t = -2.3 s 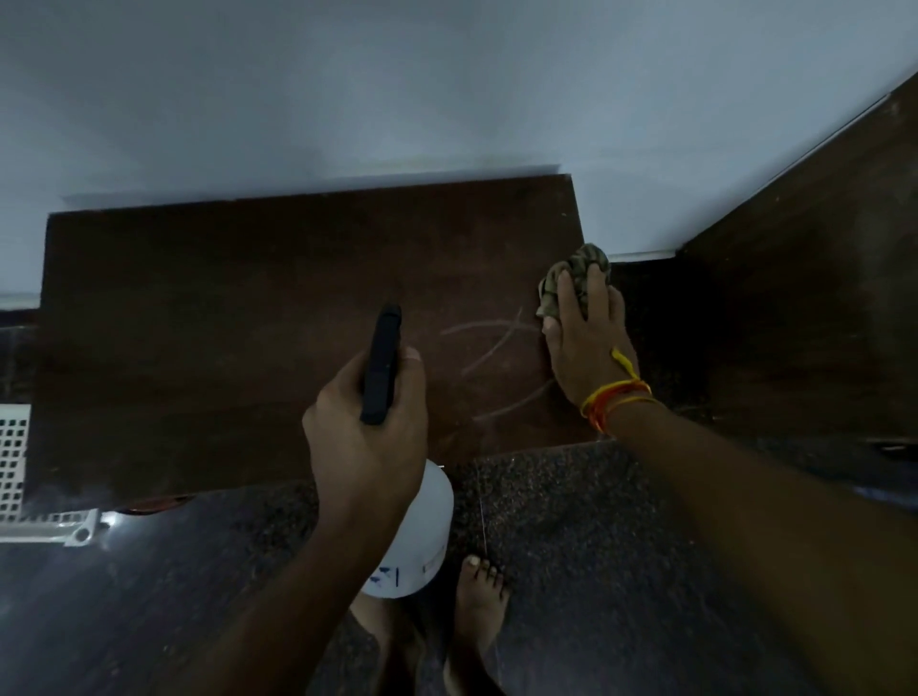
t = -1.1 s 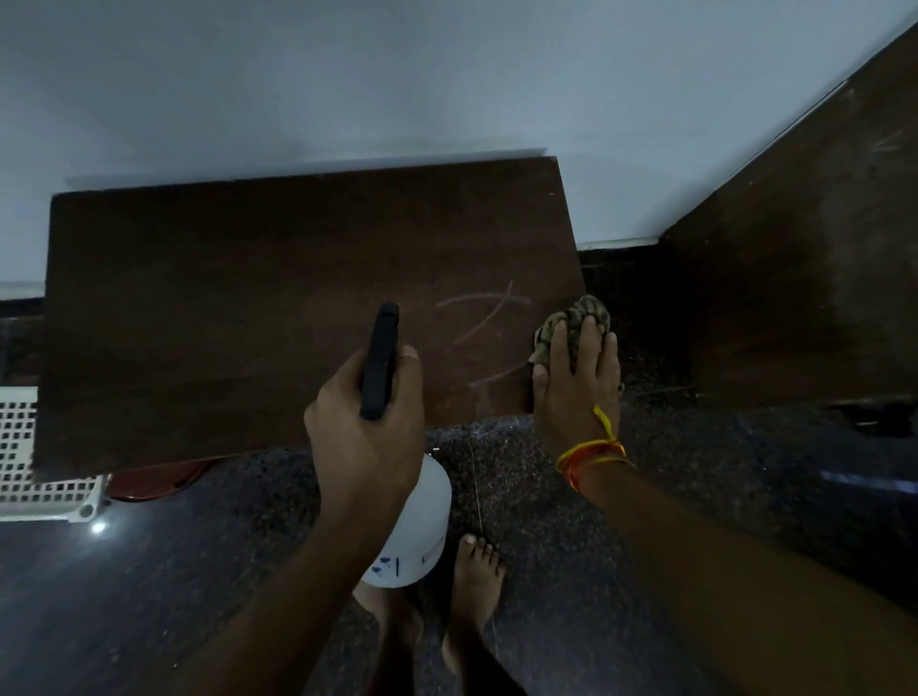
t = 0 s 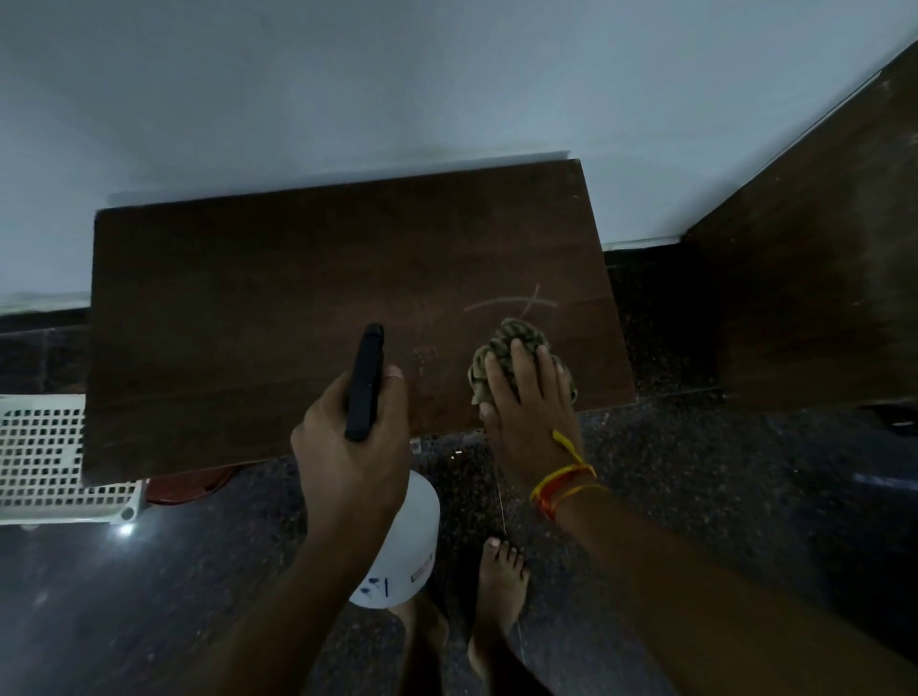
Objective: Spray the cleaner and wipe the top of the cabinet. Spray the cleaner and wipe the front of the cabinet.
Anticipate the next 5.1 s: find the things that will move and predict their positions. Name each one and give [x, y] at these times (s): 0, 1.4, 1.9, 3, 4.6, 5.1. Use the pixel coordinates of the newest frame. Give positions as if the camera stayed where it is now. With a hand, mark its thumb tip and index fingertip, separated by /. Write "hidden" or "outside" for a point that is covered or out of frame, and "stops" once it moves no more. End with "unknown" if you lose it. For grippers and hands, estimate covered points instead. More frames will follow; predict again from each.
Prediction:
white spray bottle with black trigger head: [403, 531] [364, 527] [357, 516] outside hidden [254, 666]
striped olive cleaning cloth: [514, 356] [439, 332] [581, 333] [515, 363] hidden [352, 454]
left hand: [397, 365]/[401, 404] [363, 360]/[372, 398] [371, 355]/[379, 383] [356, 536]/[366, 563] unknown
right hand: [491, 404]/[496, 358] [413, 385]/[413, 344] [557, 373]/[568, 339] [502, 401]/[496, 358] unknown

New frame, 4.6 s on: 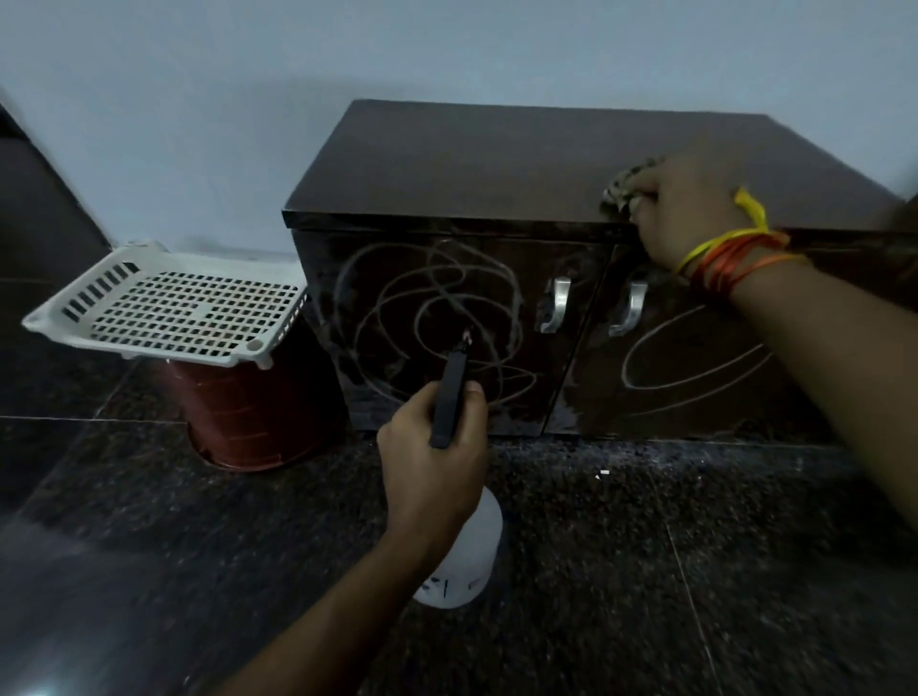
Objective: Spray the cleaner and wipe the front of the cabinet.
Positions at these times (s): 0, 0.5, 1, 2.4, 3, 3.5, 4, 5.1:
white spray bottle with black trigger head: hidden [391, 548] [354, 542] [328, 622] [343, 641] [346, 627] [400, 643] [425, 518]
striped olive cleaning cloth: hidden [617, 195] [557, 223] [564, 296] [535, 334] [538, 337] [574, 339] [592, 305]

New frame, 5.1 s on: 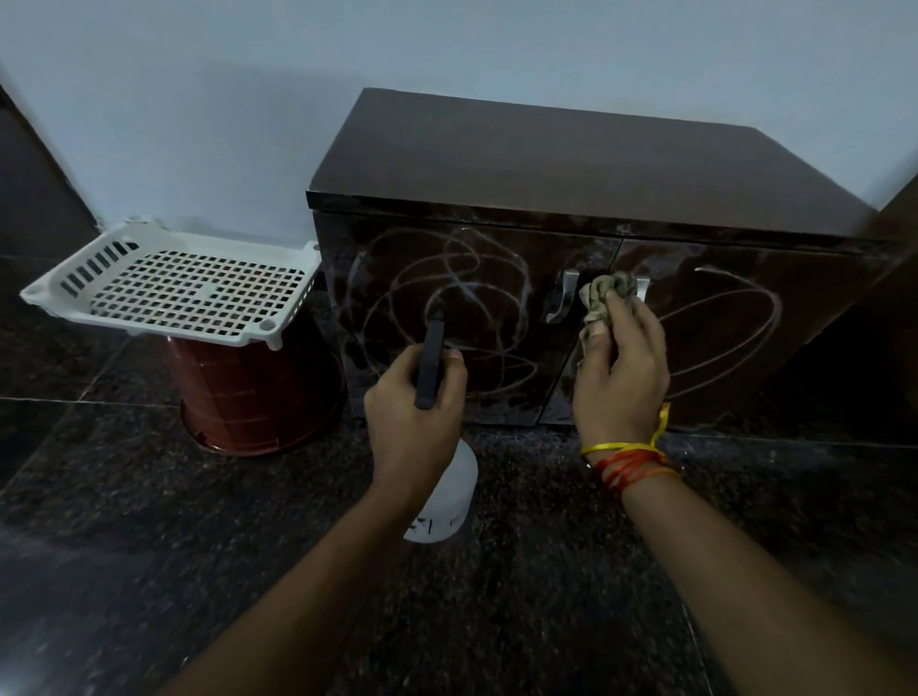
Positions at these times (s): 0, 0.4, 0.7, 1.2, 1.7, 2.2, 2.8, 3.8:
white spray bottle with black trigger head: [448, 491] [459, 470] [461, 469] [435, 457] [401, 467] [375, 477] [352, 489] [322, 512]
striped olive cleaning cloth: [604, 296] [624, 243] [599, 250] [530, 233] [468, 225] [429, 226] [386, 247] [358, 280]
left hand: [452, 349]/[452, 383] [464, 343]/[468, 364] [458, 340]/[465, 362] [428, 334]/[440, 349] [396, 341]/[403, 361] [367, 349]/[374, 369] [347, 349]/[351, 378] [313, 372]/[322, 395]
right hand: [605, 324]/[617, 291] [605, 264]/[644, 229] [546, 270]/[603, 229] [514, 275]/[503, 218] [464, 264]/[432, 212] [428, 266]/[387, 219] [396, 284]/[350, 246] [369, 311]/[326, 277]

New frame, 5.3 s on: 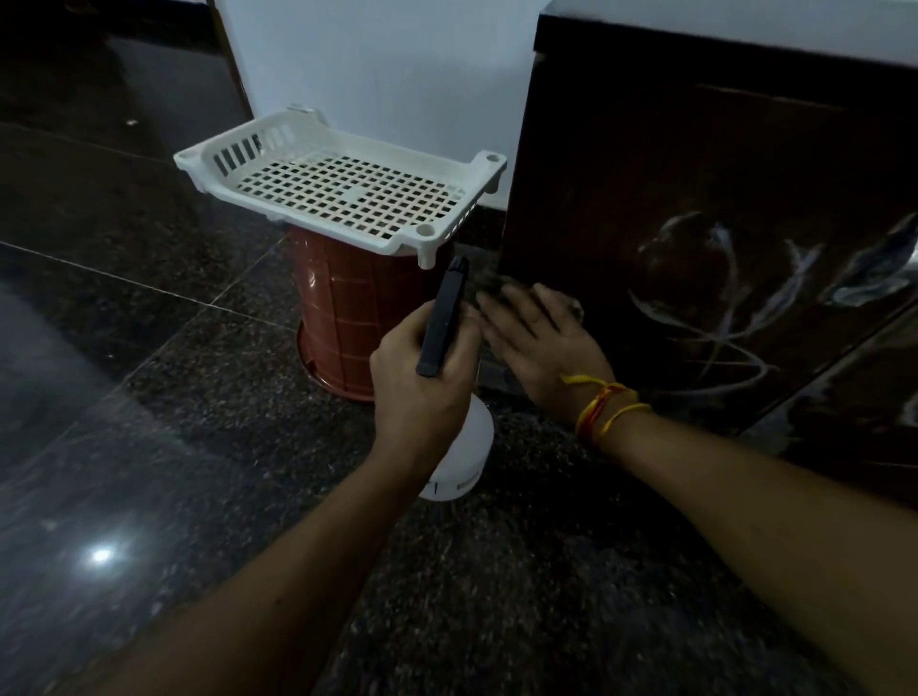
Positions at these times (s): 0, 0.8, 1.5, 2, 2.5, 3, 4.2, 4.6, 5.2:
white spray bottle with black trigger head: [462, 446] [449, 468] [447, 464] [463, 471] [447, 477] [484, 478] [547, 472] [563, 477] [571, 474]
striped olive cleaning cloth: [519, 307] [526, 340] [519, 374] [514, 376] [530, 382] [603, 387] [667, 273] [690, 249] [711, 202]
left hand: [474, 305]/[485, 326] [460, 327]/[455, 352] [455, 333]/[449, 358] [473, 337]/[466, 360] [462, 346]/[449, 371] [505, 350]/[488, 373] [569, 334]/[567, 361] [590, 340]/[580, 361] [604, 329]/[597, 352]
right hand: [512, 342]/[483, 303] [531, 374]/[499, 337] [535, 400]/[508, 378] [517, 419]/[485, 391] [547, 410]/[519, 386] [621, 418]/[581, 383] [648, 320]/[639, 267] [674, 291]/[668, 237] [686, 258]/[692, 193]

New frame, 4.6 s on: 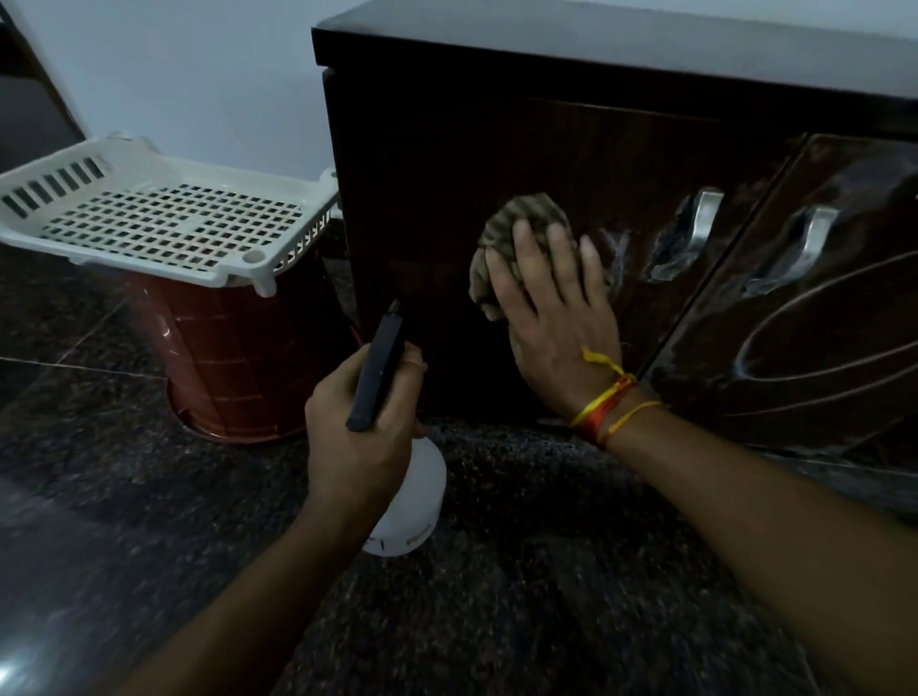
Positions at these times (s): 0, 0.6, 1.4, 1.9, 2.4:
white spray bottle with black trigger head: [410, 495] [419, 489] [443, 491] [442, 501] [446, 502]
striped olive cleaning cloth: [522, 247] [528, 201] [589, 274] [604, 230] [604, 234]
left hand: [415, 351]/[423, 372] [434, 337]/[435, 360] [458, 355]/[447, 352] [438, 367]/[446, 363] [448, 375]/[447, 359]
right hand: [516, 289]/[500, 237] [519, 256]/[508, 194] [557, 318]/[593, 256] [561, 274]/[639, 208] [565, 281]/[639, 213]

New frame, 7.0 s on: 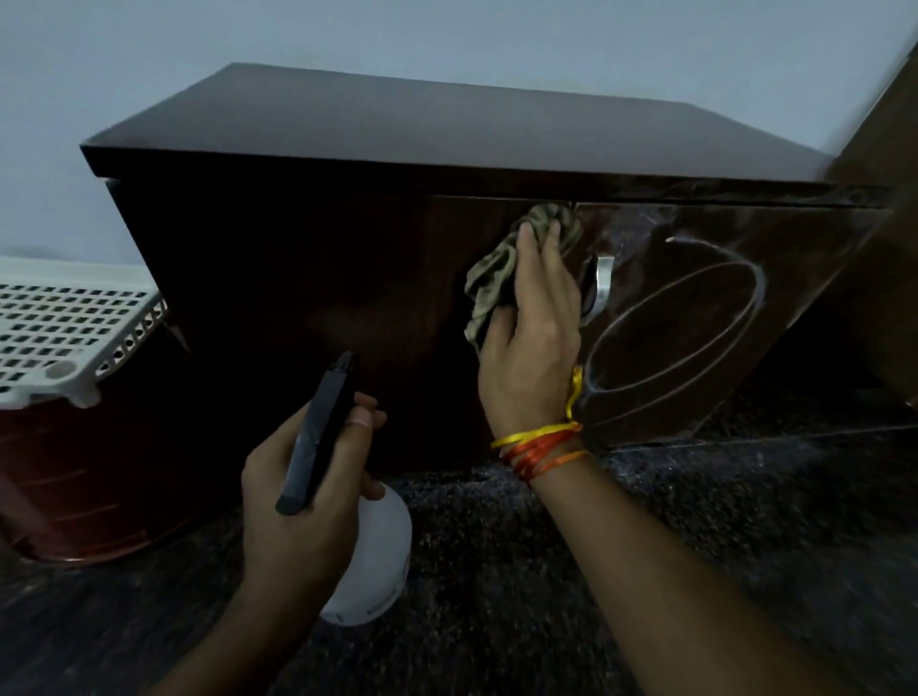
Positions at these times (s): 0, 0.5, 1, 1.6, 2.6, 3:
white spray bottle with black trigger head: hidden [363, 559] [357, 566] [292, 598] [300, 590] [360, 572]
striped olive cleaning cloth: hidden [501, 311] [492, 341] [447, 447] [461, 380] [469, 351]

